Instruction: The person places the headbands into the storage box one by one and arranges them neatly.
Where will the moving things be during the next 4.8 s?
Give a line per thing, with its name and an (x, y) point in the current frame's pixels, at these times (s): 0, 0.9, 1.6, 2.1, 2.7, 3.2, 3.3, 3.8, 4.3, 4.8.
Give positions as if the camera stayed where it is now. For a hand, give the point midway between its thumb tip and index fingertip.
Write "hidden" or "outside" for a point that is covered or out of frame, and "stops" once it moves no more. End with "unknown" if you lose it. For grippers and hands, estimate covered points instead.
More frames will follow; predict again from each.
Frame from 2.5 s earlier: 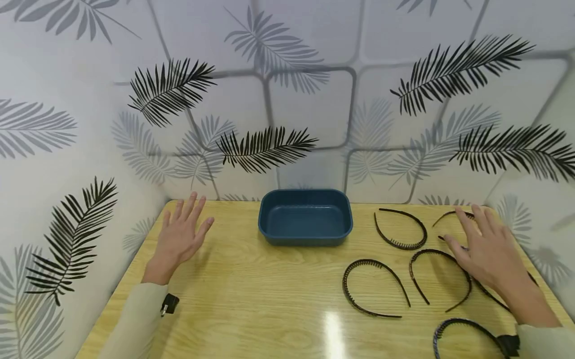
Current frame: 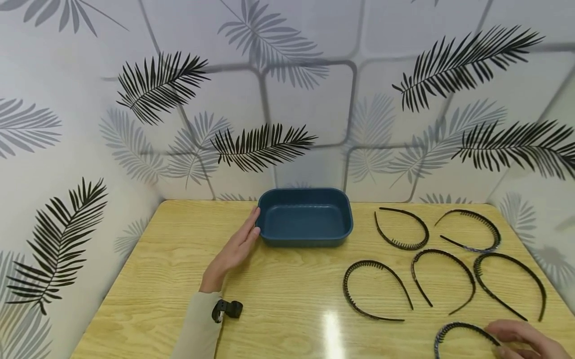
black toothed headband: (467, 340) (478, 347) (477, 350) (478, 349) (468, 340) (459, 328) (453, 322) (426, 291) (408, 277) (385, 262)
right hand: (473, 319) (478, 322) (475, 326) (478, 330) (473, 322) (467, 304) (463, 298) (442, 272) (428, 259) (405, 245)

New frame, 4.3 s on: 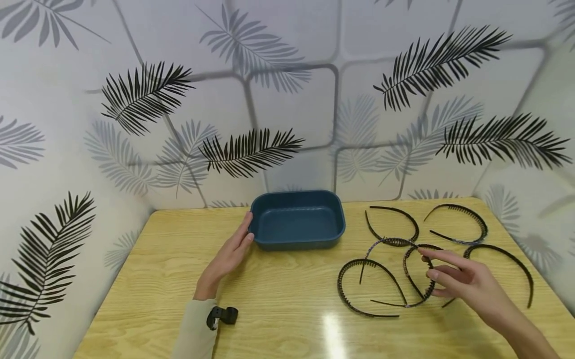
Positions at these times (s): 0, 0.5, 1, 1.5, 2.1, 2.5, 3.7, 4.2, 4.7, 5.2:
black toothed headband: (398, 272) (375, 259) (355, 244) (328, 227) (306, 214) (296, 212) (285, 219) (282, 223) stops
right hand: (417, 254) (395, 241) (375, 231) (349, 215) (327, 204) (317, 200) (301, 206) (299, 210) (301, 212) (304, 209)

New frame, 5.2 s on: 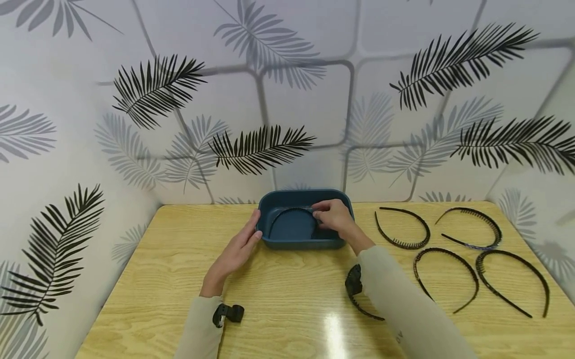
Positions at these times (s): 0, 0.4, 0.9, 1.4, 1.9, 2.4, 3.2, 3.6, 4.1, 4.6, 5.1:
black toothed headband: (369, 293) (369, 293) (369, 293) (369, 293) (369, 293) (369, 293) (369, 293) (369, 293) (369, 293) (390, 291) (388, 292)
right hand: (312, 208) (317, 203) (324, 203) (332, 213) (344, 225) (359, 237) (375, 242) (376, 248) (373, 257) (375, 263) (376, 264)

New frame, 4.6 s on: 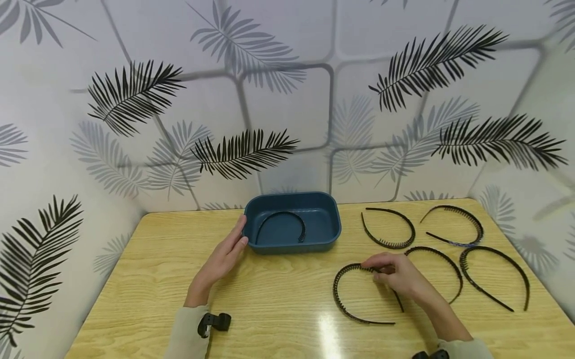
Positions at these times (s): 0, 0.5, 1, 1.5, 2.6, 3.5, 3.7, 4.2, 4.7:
black toothed headband: (366, 293) (364, 294) (364, 296) (368, 297) (360, 286) (350, 272) (347, 266) (338, 253) (327, 245)
right hand: (361, 263) (363, 265) (363, 264) (367, 264) (369, 258) (364, 250) (362, 246) (354, 235) (345, 227)

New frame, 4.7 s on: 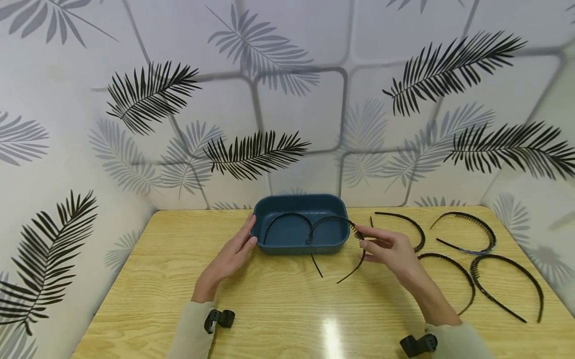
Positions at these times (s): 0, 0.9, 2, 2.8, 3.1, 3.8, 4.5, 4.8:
black toothed headband: (337, 247) (318, 230) (299, 216) (292, 220) (290, 223) stops
right hand: (355, 230) (336, 216) (318, 203) (311, 207) (308, 210) (306, 213) stops

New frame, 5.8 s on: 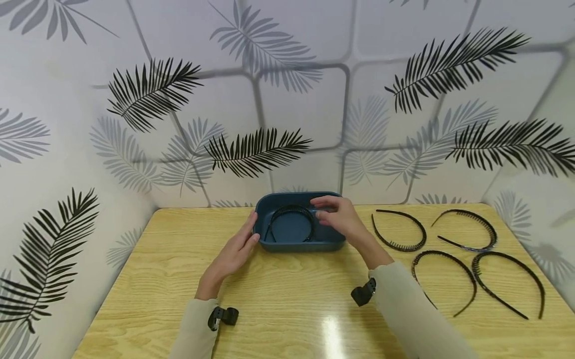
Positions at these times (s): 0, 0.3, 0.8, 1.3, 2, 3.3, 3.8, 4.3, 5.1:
right hand: (314, 205) (319, 210) (334, 221) (348, 235) (384, 232) (475, 231) (503, 240) (515, 250) (512, 259)

